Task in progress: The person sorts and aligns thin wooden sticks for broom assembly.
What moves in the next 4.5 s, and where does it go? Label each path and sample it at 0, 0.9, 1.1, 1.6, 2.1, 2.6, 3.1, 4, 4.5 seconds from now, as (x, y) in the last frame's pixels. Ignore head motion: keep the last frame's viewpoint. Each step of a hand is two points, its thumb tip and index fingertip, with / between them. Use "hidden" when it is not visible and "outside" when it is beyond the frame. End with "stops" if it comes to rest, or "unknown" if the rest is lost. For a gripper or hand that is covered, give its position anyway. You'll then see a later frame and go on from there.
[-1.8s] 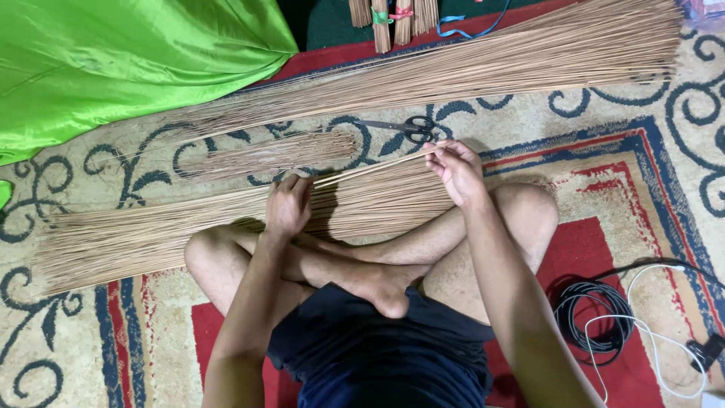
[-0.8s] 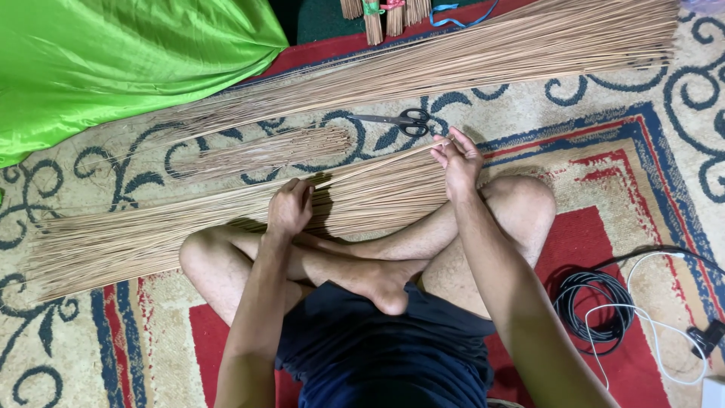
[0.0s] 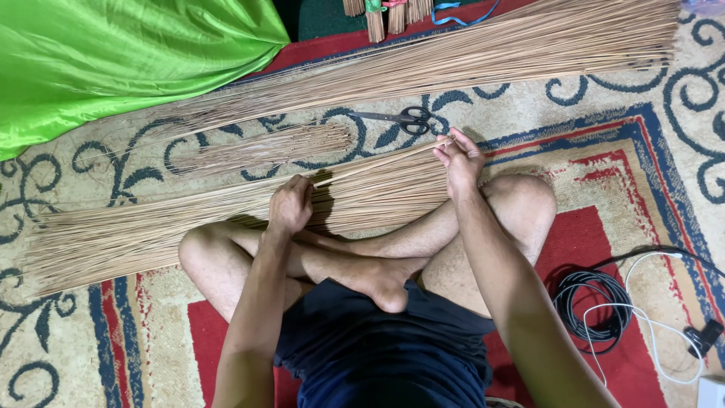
pair of thin wooden sticks: (272, 194) (272, 194) (273, 194) (277, 192) (308, 195) (339, 181) (371, 172) (405, 179) (442, 158)
left hand: (310, 188)/(312, 188) (310, 189)/(311, 188) (309, 188)/(311, 189) (305, 187)/(308, 188) (346, 208)/(353, 197) (326, 193)/(333, 191) (324, 187)/(332, 183) (341, 193)/(352, 186) (329, 185)/(338, 181)
right hand: (447, 140)/(452, 128) (447, 141)/(452, 128) (446, 141)/(451, 128) (446, 140)/(465, 124) (371, 196)/(362, 186) (395, 179)/(388, 172) (400, 170)/(394, 165) (384, 190)/(380, 184) (404, 174)/(397, 167)

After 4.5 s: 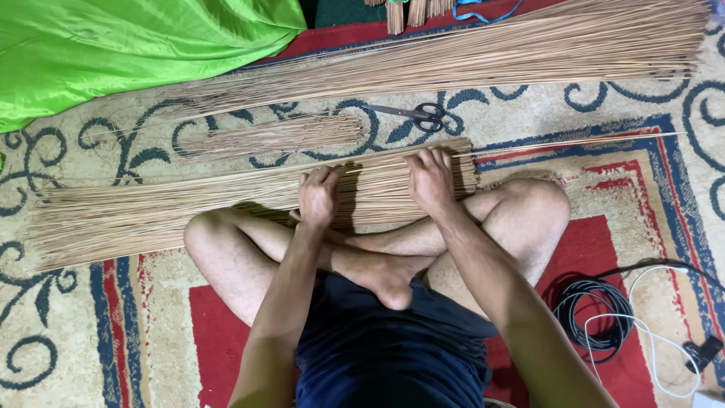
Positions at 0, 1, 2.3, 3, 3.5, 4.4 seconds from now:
pair of thin wooden sticks: (453, 155) (478, 169) (497, 164) (495, 175) (496, 177) (478, 172)
left hand: (336, 175)/(345, 172) (347, 181)/(356, 176) (337, 180)/(346, 176) (354, 183)/(350, 179) (344, 155)/(343, 139) (338, 154)/(341, 145)
right hand: (413, 169)/(406, 162) (402, 178)/(392, 170) (413, 176)/(409, 171) (383, 170)/(379, 174) (378, 161)/(375, 169) (429, 135)/(437, 125)

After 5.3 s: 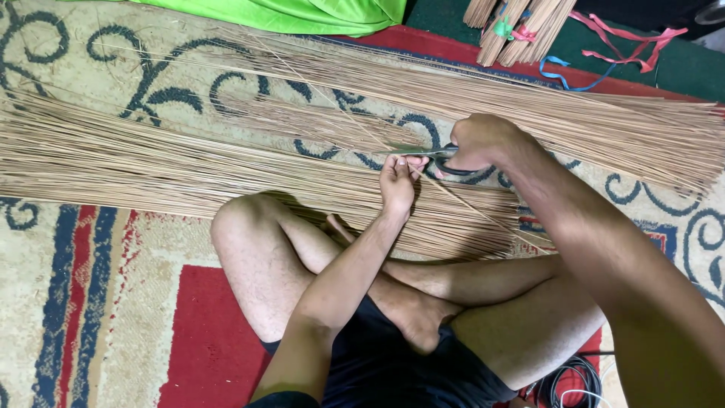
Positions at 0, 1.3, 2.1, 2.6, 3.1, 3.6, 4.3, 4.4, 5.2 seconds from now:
black-handled scissors: (435, 154) (415, 151) (412, 154) (410, 156) (413, 143) (473, 142) (470, 149) stops
pair of thin wooden sticks: (521, 235) (513, 233) (498, 226) (498, 227) (505, 225) (525, 233) (567, 251) (562, 251) (564, 239)
left hand: (400, 160)/(408, 156) (400, 160)/(408, 154) (400, 160)/(408, 156) (398, 163)/(405, 160) (400, 162)/(410, 155) (393, 163)/(402, 155) (383, 165)/(390, 159) (372, 163)/(380, 156) (408, 208)/(414, 199)
right hand: (453, 167)/(462, 160) (429, 159)/(439, 148) (425, 156)/(432, 145) (430, 156)/(430, 149) (436, 151)/(441, 143) (488, 167)/(494, 158) (447, 200)/(440, 199) (452, 209)/(447, 209) (424, 201)/(417, 198)

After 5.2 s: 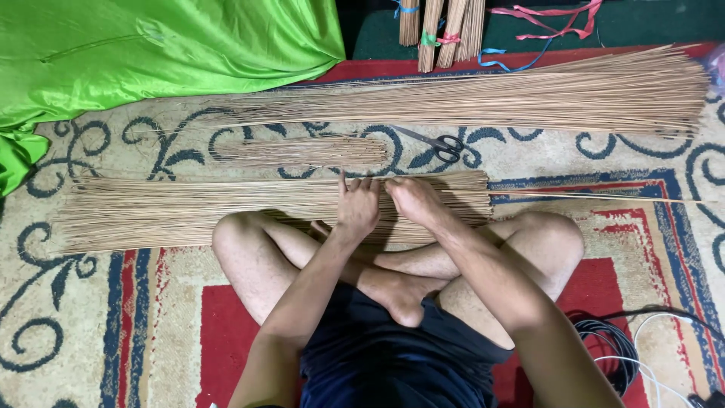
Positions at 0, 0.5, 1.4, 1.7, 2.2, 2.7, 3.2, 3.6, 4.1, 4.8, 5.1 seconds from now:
pair of thin wooden sticks: (521, 194) (491, 191) (440, 190) (426, 190) (376, 188) (340, 188) (319, 187) (321, 186) (320, 187) (321, 187) hidden
left hand: (372, 197)/(377, 190) (349, 190)/(347, 189) (339, 195)/(338, 192) (370, 202)/(373, 199) (332, 194)/(333, 188) (352, 197)/(360, 193) (344, 194)/(350, 190) (345, 192)/(350, 189) (345, 193)/(348, 190) (350, 195)/(350, 191) (352, 194)/(350, 191)
right hand: (391, 192)/(387, 192) (413, 194)/(413, 192) (431, 196)/(430, 194) (412, 200)/(411, 198) (434, 194)/(432, 189) (422, 195)/(418, 191) (436, 191)/(431, 184) stops

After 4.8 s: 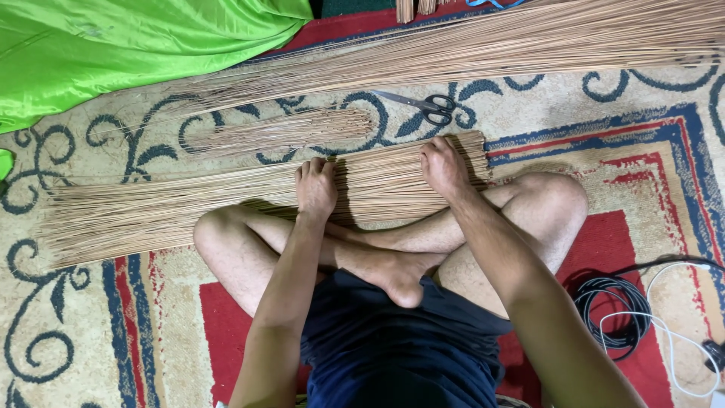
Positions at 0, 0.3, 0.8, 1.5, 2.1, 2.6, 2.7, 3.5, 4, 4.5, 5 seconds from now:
long thin wooden stick: hidden hidden hidden hidden (361, 81) (352, 112) (360, 124) (363, 160) (333, 172) (313, 179) (282, 178)
left hand: (333, 173)/(333, 169) (335, 173)/(333, 169) (340, 155)/(337, 151) (318, 93)/(320, 90) (314, 86)/(316, 81) (327, 130)/(324, 116) (325, 141)/(325, 130) (330, 170)/(335, 174) (355, 173)/(356, 175) (370, 176)/(372, 177) (355, 174)/(356, 174)
right hand: (422, 158)/(422, 155) (421, 158)/(421, 154) (400, 139)/(401, 134) (355, 91)/(357, 86) (355, 93)/(357, 86) (373, 113)/(374, 108) (381, 125)/(384, 123) (412, 159)/(414, 157) (392, 166)/(395, 164) (389, 173)/(392, 172) (423, 167)/(423, 165)

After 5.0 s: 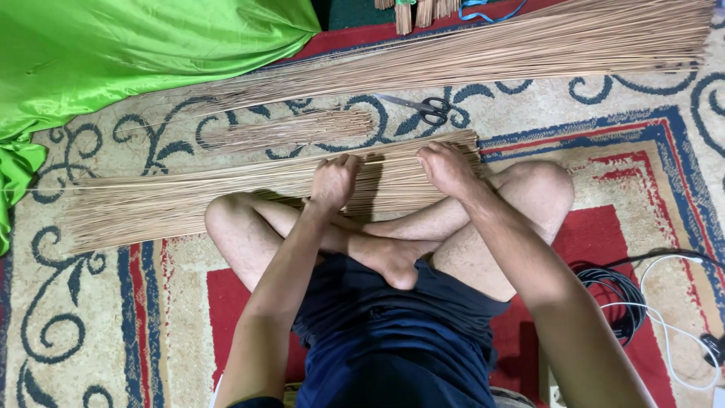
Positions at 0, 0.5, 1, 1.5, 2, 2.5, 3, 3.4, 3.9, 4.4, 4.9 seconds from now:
long thin wooden stick: (289, 170) (286, 165) (286, 165) (288, 165) (287, 167) (284, 170) (273, 174) (270, 177) (266, 177) stops
left hand: (357, 167)/(357, 167) (381, 158)/(388, 155) (380, 161)/(384, 158) (380, 164)/(384, 159) (380, 164)/(383, 160) (372, 150)/(373, 149) (365, 149)/(367, 151) (368, 149)/(369, 153) (367, 148)/(367, 154) (371, 153)/(373, 161) (373, 153)/(371, 161)
right hand: (420, 162)/(421, 161) (471, 143)/(469, 146) (469, 148)/(466, 149) (469, 149)/(468, 152) (467, 150)/(471, 150) (474, 131)/(472, 122) (465, 123)/(471, 115) (461, 126)/(473, 116) (464, 126)/(474, 117) (467, 126)/(478, 117) (466, 125)/(485, 110)

